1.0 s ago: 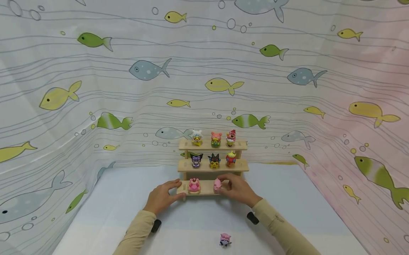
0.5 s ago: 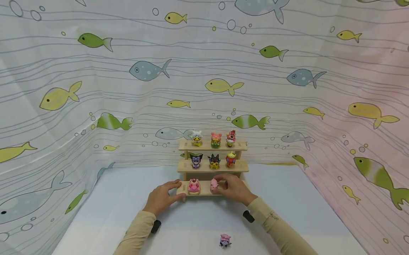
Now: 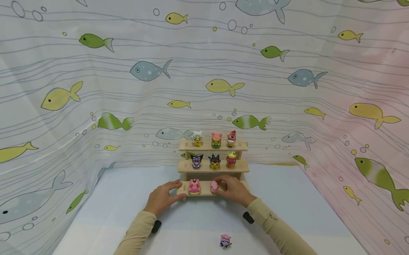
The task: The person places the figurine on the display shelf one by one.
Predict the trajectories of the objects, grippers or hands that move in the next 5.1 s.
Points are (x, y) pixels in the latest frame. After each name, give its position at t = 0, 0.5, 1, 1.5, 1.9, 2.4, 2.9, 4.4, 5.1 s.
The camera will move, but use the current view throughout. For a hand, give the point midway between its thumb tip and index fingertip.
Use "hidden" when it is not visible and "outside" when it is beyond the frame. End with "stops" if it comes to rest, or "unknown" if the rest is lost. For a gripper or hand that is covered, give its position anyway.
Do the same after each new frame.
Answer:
purple figurine with pink hat: (226, 241) (226, 241) (226, 241) (226, 241) (226, 241) (226, 241) (226, 241) (225, 238) (232, 203)
right hand: (210, 188) (210, 188) (214, 187) (220, 194) (226, 206) (225, 230) (222, 239) (221, 239) (229, 205)

